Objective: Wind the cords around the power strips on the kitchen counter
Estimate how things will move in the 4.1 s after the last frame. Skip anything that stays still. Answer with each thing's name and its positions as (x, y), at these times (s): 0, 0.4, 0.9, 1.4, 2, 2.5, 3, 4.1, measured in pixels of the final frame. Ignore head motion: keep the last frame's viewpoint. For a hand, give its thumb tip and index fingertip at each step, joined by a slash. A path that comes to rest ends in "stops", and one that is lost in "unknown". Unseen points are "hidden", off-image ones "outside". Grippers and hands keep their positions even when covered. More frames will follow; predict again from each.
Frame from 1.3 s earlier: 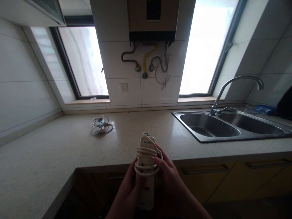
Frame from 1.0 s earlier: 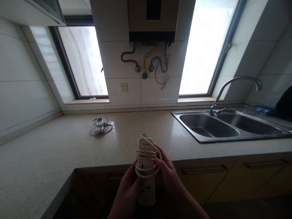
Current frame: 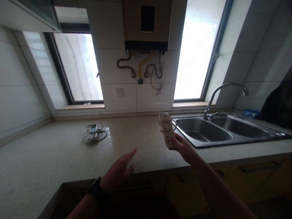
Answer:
white power strip with wound cord: (168, 131) (175, 124) stops
white power strip with blue sockets: (92, 130) (92, 130) (92, 130) (92, 130) (92, 130) (92, 130) (98, 127) (132, 137)
left hand: (134, 165)/(136, 149) (126, 158)/(130, 149) (126, 158)/(131, 149) (126, 158)/(131, 150) (127, 157)/(133, 152) (104, 126)/(90, 122) (107, 129)/(101, 126) (125, 144)/(133, 131)
right hand: (170, 138)/(168, 134) (177, 127)/(176, 127) (177, 127)/(181, 125) (178, 123)/(181, 121) (135, 137)/(132, 132) (140, 136)/(137, 131) (140, 136)/(138, 132) (140, 136)/(140, 130)

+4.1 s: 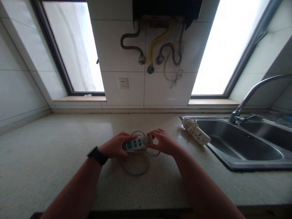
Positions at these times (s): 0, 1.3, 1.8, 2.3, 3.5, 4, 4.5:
white power strip with blue sockets: (137, 144) (142, 151) (141, 152) (141, 151) (140, 139) stops
left hand: (126, 155)/(138, 137) (140, 141)/(144, 140) (143, 142)/(143, 143) unknown
right hand: (148, 146)/(148, 135) (142, 149)/(144, 141) (140, 149)/(143, 146) (141, 143)/(144, 146) (144, 130)/(146, 136) (145, 129)/(146, 135) (146, 128)/(146, 134)

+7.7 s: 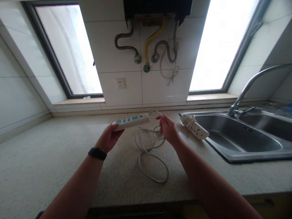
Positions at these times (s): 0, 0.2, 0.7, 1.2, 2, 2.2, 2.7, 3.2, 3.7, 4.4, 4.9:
white power strip with blue sockets: (131, 122) (131, 125) (148, 147) (142, 142) (134, 142) (129, 144) (125, 145) stops
left hand: (118, 124)/(118, 122) (119, 125)/(120, 124) (132, 132)/(134, 130) (147, 147)/(147, 132) (137, 134)/(139, 131) (134, 132)/(137, 130) (132, 130)/(134, 129) (132, 130)/(133, 128) stops
right hand: (162, 117)/(156, 120) (166, 114)/(162, 118) (167, 113)/(163, 118) (161, 118)/(156, 121) (156, 121)/(156, 125) (154, 122)/(155, 127) (152, 124)/(154, 129) (151, 124)/(154, 130) stops

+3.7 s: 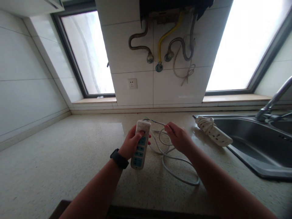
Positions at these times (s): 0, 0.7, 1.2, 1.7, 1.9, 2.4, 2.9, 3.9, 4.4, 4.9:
white power strip with blue sockets: (141, 145) (142, 145) (141, 146) (143, 147) (142, 149) (119, 132) (117, 137) (124, 146) stops
left hand: (145, 131)/(146, 128) (145, 133)/(146, 128) (146, 133)/(147, 128) (145, 139)/(148, 133) (142, 139)/(147, 135) (108, 121)/(116, 119) (116, 125)/(120, 127) (159, 159)/(159, 154) (127, 125)/(129, 126) (112, 122)/(116, 124)
right hand: (165, 127)/(168, 133) (165, 126)/(167, 133) (166, 127)/(168, 134) (164, 130)/(166, 130) (164, 131)/(165, 130) (168, 146)/(167, 140) (173, 151)/(172, 150) (211, 209)/(203, 201) unknown

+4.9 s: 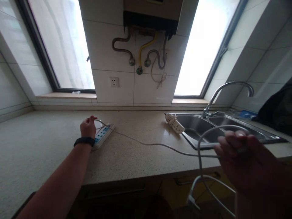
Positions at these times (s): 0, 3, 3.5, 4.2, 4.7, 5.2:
white power strip with blue sockets: (103, 135) (103, 135) (89, 118) (87, 112) (96, 113) (115, 122)
left hand: (93, 116)/(96, 118) (108, 126)/(100, 121) (100, 123)/(90, 118) (97, 113)/(97, 108) (102, 115)/(106, 112) (118, 122)/(122, 119)
right hand: (246, 137)/(226, 138) (148, 52)/(148, 60) (147, 91)/(147, 91) (146, 126)/(143, 124) (142, 121)/(141, 120) (127, 119)/(126, 124)

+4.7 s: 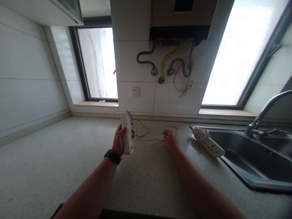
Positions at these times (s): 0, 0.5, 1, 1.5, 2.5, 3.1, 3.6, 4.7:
white power strip with blue sockets: (127, 133) (141, 144) (135, 136) (133, 137) (135, 151) (138, 147) (139, 149) (137, 161)
left hand: (126, 128)/(129, 124) (142, 138)/(145, 133) (138, 133)/(137, 128) (134, 130)/(134, 125) (138, 141)/(142, 135) (139, 132)/(145, 139) (143, 134)/(144, 136) (138, 142)/(149, 155)
right hand: (165, 135)/(163, 134) (151, 135)/(149, 139) (147, 138)/(145, 140) (148, 139)/(147, 141) (149, 142)/(148, 145) (151, 140)/(150, 143) (151, 141)/(150, 144) (152, 154)/(148, 136)

